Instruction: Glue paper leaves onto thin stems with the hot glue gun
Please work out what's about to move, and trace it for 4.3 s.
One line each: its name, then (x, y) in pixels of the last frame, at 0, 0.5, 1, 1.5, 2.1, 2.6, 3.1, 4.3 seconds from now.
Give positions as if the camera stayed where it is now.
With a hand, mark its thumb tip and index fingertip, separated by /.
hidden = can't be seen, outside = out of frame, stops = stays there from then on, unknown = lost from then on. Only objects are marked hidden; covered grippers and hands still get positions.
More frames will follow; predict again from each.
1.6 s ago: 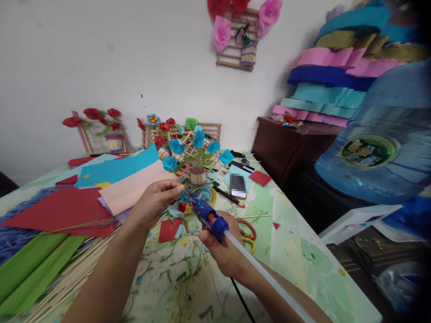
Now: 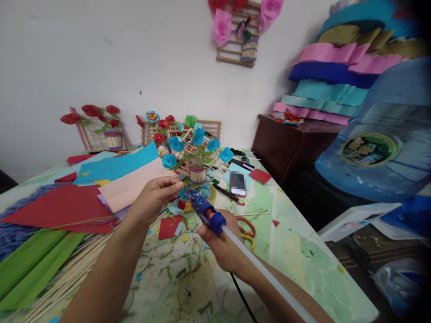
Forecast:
blue hot glue gun: (209, 214) (208, 214) (209, 216) (210, 214) (214, 204) (215, 205) (219, 213) (214, 211)
right hand: (194, 226)/(210, 236) (196, 224)/(213, 235) (196, 228)/(205, 233) (197, 225)/(208, 237) (201, 218)/(209, 216) (204, 219)/(212, 218) (201, 222)/(211, 216) (200, 217)/(205, 229)

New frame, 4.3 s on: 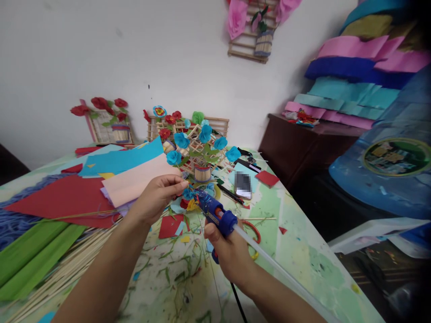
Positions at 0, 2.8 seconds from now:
blue hot glue gun: (218, 214) (212, 229)
right hand: (203, 223)/(208, 236) (251, 190)/(246, 193)

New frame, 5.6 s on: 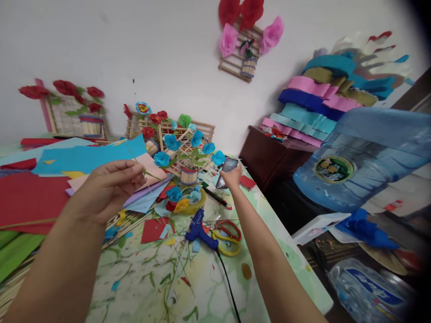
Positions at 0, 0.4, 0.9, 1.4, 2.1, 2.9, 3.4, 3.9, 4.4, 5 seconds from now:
thin green paper-wrapped stem: (144, 171) (147, 172) (146, 172) (146, 173) (149, 174) (150, 174) (149, 174) (155, 176) (184, 187) (195, 196)
smartphone: (228, 168) (218, 169) (206, 165) (209, 166) (206, 166) (204, 168) (203, 168) (209, 178) (216, 180) hidden
wooden lattice decoration with blue paper flowers: (189, 157) (189, 157) (189, 158) (187, 157) (192, 157) (197, 158) (198, 158) (200, 160) (232, 179) (232, 179)
left hand: (144, 168)/(139, 170) (148, 170)/(143, 170) (147, 168)/(141, 171) (146, 168)/(142, 171) (150, 170)/(146, 172) (152, 170)/(146, 173) (151, 170)/(146, 171) (157, 172)/(151, 171) (186, 186)/(181, 189) (198, 192)/(192, 196)
right hand: (222, 170)/(237, 165) (212, 176)/(229, 165) (200, 171)/(216, 161) (201, 171)/(220, 160) (201, 174)/(214, 161) (202, 174)/(211, 166) (200, 175)/(210, 166) (204, 181)/(213, 175) (196, 189)/(189, 189) (193, 203)/(192, 210)

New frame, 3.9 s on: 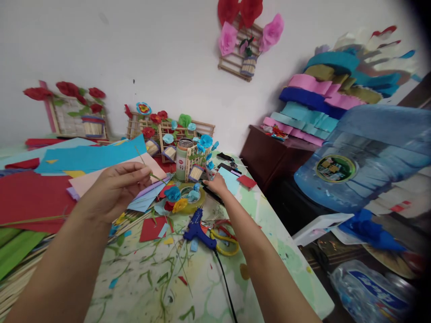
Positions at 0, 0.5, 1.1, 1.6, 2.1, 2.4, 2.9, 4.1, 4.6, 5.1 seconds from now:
thin green paper-wrapped stem: (151, 174) (180, 186) (192, 195) (191, 194) (191, 195) (191, 196) stops
wooden lattice decoration with blue paper flowers: (199, 159) (227, 178) stops
left hand: (153, 170)/(147, 170) (182, 185)/(178, 188) (194, 190)/(188, 195) (193, 190)/(186, 195) (194, 193)/(187, 196) (194, 193)/(186, 196) (197, 194)/(186, 198) (190, 191)/(183, 199) (192, 193)/(184, 199) (193, 193)/(182, 200)
right hand: (203, 181)/(212, 175) (193, 187)/(187, 187) (189, 202)/(188, 209) (195, 198)/(193, 207) (193, 200)/(190, 210) (191, 202)/(190, 213) (190, 206)/(188, 218) (191, 204)/(188, 214) stops

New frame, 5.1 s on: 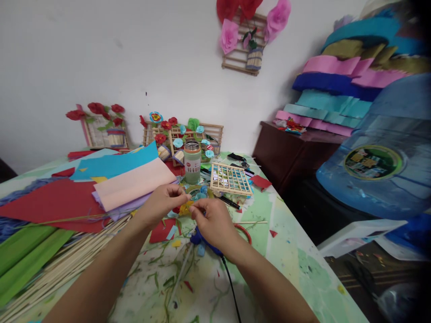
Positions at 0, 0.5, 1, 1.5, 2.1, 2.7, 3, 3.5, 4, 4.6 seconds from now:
left hand: (193, 196)/(182, 203) (193, 196)/(180, 206) (193, 197)/(190, 202) (194, 198)/(194, 198) (195, 196)/(190, 201) (189, 190)/(180, 197) (189, 191)/(180, 197) (190, 188)/(183, 195) (192, 192)/(188, 199) (194, 197)/(192, 205)
right hand: (191, 209)/(188, 218) (190, 212)/(187, 222) (194, 202)/(190, 212) (193, 206)/(190, 215) (195, 205)/(194, 212) (194, 207)/(194, 214) (194, 208)/(194, 217) (194, 205)/(192, 212) (202, 201)/(200, 207) (194, 202)/(192, 212)

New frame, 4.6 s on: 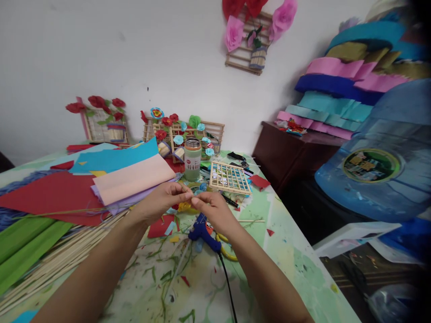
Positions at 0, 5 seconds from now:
wooden lattice decoration with blue paper flowers: (230, 178) (201, 160)
left hand: (194, 194)/(192, 201) (191, 171)/(186, 176)
right hand: (194, 198)/(191, 209) (258, 169)/(257, 173)

